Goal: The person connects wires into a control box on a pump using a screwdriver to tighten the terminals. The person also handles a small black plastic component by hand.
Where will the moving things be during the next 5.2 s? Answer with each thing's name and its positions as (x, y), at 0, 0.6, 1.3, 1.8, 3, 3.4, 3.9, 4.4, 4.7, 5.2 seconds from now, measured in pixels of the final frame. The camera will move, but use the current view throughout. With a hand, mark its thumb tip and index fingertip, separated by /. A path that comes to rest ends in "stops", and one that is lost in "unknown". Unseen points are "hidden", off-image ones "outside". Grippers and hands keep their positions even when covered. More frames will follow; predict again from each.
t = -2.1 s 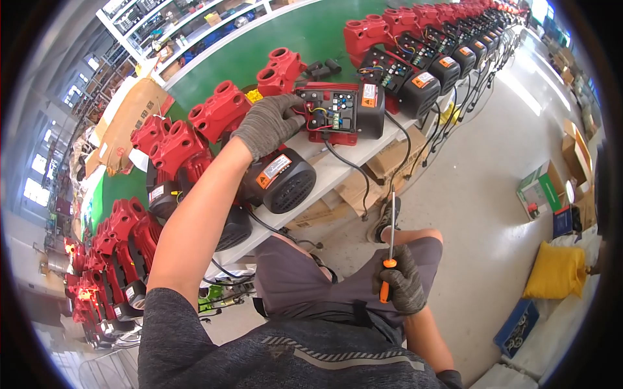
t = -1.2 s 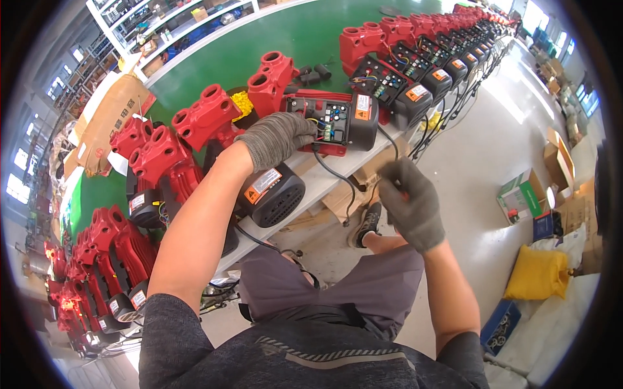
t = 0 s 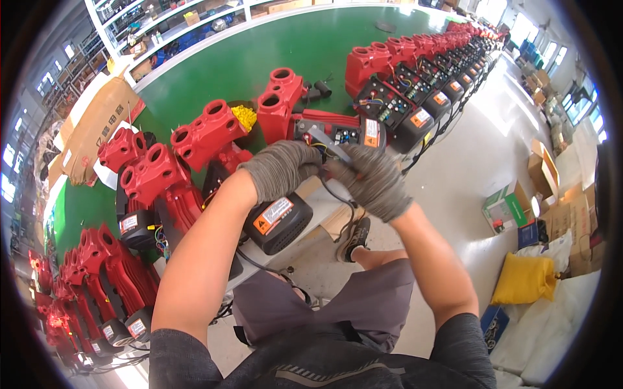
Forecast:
orange and dark green screwdriver: (350, 163) (369, 149) (399, 125) (424, 171) (435, 178) (407, 197) (386, 211) (402, 187) (316, 140) (354, 160)
black cylindrical capacitor: hidden hidden (363, 155) (348, 193) (344, 184) (362, 211) hidden hidden hidden (313, 172)
left hand: (315, 170)/(320, 165) (314, 182)/(317, 173) (347, 154)/(330, 95) (357, 165)/(377, 145) (348, 213)/(366, 164) (369, 203)/(371, 179) (342, 215)/(339, 205) (318, 225)/(320, 213) (305, 219)/(305, 205) (327, 167)/(328, 161)
right hand: (334, 167)/(337, 152) (303, 101)/(312, 103) (367, 95)/(371, 118) (398, 159)/(386, 167) (408, 173)/(409, 156) (383, 187)/(369, 181) (361, 214)/(362, 207) (372, 171)/(367, 173) (294, 144)/(303, 134) (339, 160)/(343, 156)

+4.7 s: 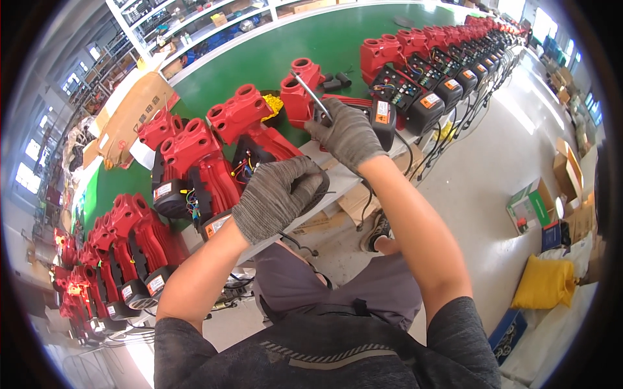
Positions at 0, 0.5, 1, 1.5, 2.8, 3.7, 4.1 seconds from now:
orange and dark green screwdriver: (331, 120) (367, 139) (363, 146) (363, 151) (363, 154) (364, 143) (369, 138)
black cylindrical capacitor: hidden (327, 143) (311, 139) (299, 136) (280, 165) (319, 158) (331, 164)
left hand: (318, 182)/(319, 171) (339, 139)/(341, 135) (326, 141)/(328, 136) (314, 123)/(314, 120) (326, 134)/(331, 125) (336, 142)/(340, 131) (340, 128)/(339, 119)
right hand: (312, 123)/(320, 115) (354, 139)/(358, 136) (346, 148)/(349, 145) (346, 152)/(348, 146) (346, 149)/(349, 145) (345, 141)/(348, 138) (350, 133)/(352, 131)

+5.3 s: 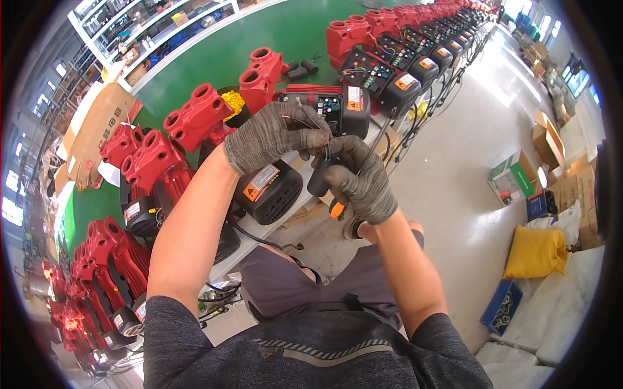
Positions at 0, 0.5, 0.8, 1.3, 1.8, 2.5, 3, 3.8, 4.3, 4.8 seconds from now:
orange and dark green screwdriver: (362, 167) (356, 156) (353, 154) (341, 150) (346, 135) (307, 120) (337, 129) (332, 130) (337, 129) (338, 128)
black cylindrical capacitor: (320, 178) (314, 176) (311, 178) (312, 164) (280, 141) (271, 136) (285, 149) (290, 151) (293, 150) (296, 149)
bunch of thin red and yellow wires: hidden hidden hidden hidden (302, 124) (306, 129) (309, 132) (310, 135) (311, 133) (313, 138)
left hand: (325, 140)/(327, 137) (323, 139)/(323, 136) (322, 135)/(323, 133) (329, 140)/(330, 131) (288, 98)/(287, 100) (274, 94)/(277, 98) (303, 125)/(309, 122) (306, 130)/(315, 123) (305, 125)/(311, 122) (310, 129)/(315, 121)
right hand: (330, 168)/(326, 151) (320, 136)/(321, 154) (315, 142)/(324, 156) (314, 147)/(320, 148) (327, 134)/(331, 118) (286, 120)/(288, 114) (322, 131)/(326, 126) (325, 134)/(316, 118) (323, 128)/(321, 119) (316, 125)/(317, 131)

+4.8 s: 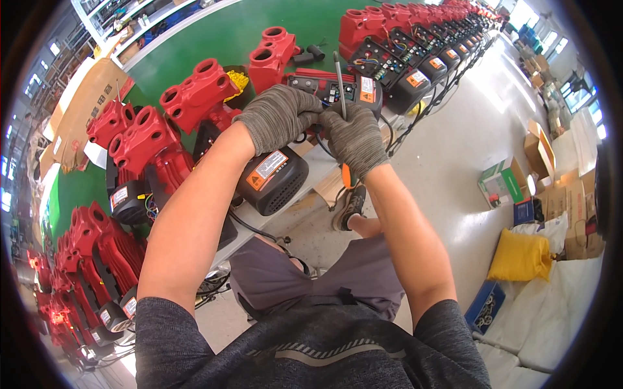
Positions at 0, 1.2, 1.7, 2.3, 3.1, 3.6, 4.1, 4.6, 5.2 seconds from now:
orange and dark green screwdriver: (345, 119) (334, 136) (352, 133) (355, 142) (352, 139) (344, 127) (368, 214) (384, 233) (389, 146)
bunch of thin red and yellow wires: (319, 126) hidden (319, 118) (319, 118) (320, 117) (317, 119) (321, 114) (325, 113) (335, 117)
right hand: (323, 113)/(323, 119) (330, 124)/(331, 105) (332, 116)/(331, 115) (337, 111)/(329, 132) (330, 115)/(326, 120) (332, 123)/(330, 109) (361, 179)/(354, 188) (389, 258)/(391, 224) (418, 164)/(455, 141)

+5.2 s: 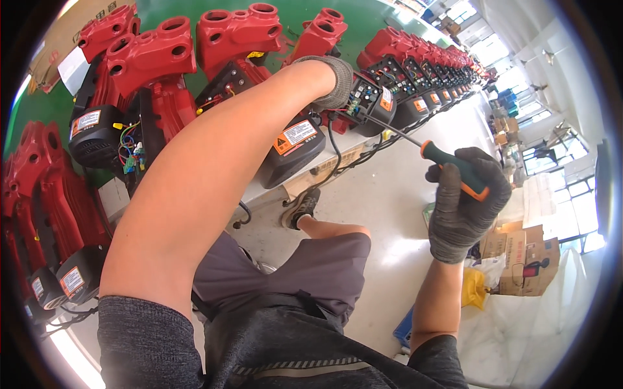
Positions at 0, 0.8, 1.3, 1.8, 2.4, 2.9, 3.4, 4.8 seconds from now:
orange and dark green screwdriver: (425, 149) (383, 135) (383, 130) (395, 133) (396, 137) (395, 141) (390, 134) (391, 140)
left hand: (312, 105)/(318, 100) (331, 105)/(333, 100) (339, 109)/(334, 107) (353, 109)/(357, 111) (351, 110)/(351, 107) (358, 121)/(357, 114) (352, 120)/(352, 113) (332, 109)/(328, 102)
right hand: (444, 169)/(480, 160) (389, 163)/(401, 146) (406, 159)/(404, 129) (412, 163)/(419, 129) (407, 170)/(422, 142) (407, 175)/(415, 150) (403, 173)/(406, 143) (405, 183)/(413, 151)

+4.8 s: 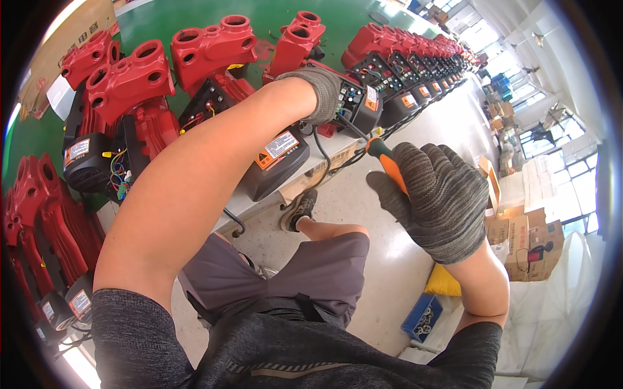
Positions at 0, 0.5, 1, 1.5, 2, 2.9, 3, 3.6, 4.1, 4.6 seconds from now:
orange and dark green screwdriver: (374, 146) (446, 172) (394, 157) (362, 149) (346, 179) (341, 184) (347, 193) (438, 214) (408, 205) (389, 137)
bunch of thin red and yellow wires: (335, 120) (328, 112) (325, 108) (330, 110) (327, 108) (328, 106) (329, 108) (328, 112) (329, 111) (330, 116)
left hand: (317, 113)/(313, 107) (308, 113)/(311, 114) (315, 114)/(323, 115) (316, 113)/(319, 114) (317, 113)/(320, 115) (315, 113)/(319, 113) (315, 113)/(317, 113) (310, 105)/(303, 107) (305, 111)/(305, 105) (316, 111)/(309, 107)
right hand: (391, 187)/(396, 156) (439, 147)/(446, 130) (331, 125)/(337, 111) (337, 116)/(338, 118) (331, 116)/(328, 121) (332, 115)/(328, 123) (340, 119)/(332, 128) (463, 151)/(461, 141) (390, 198)/(403, 190) (416, 156)/(451, 146)

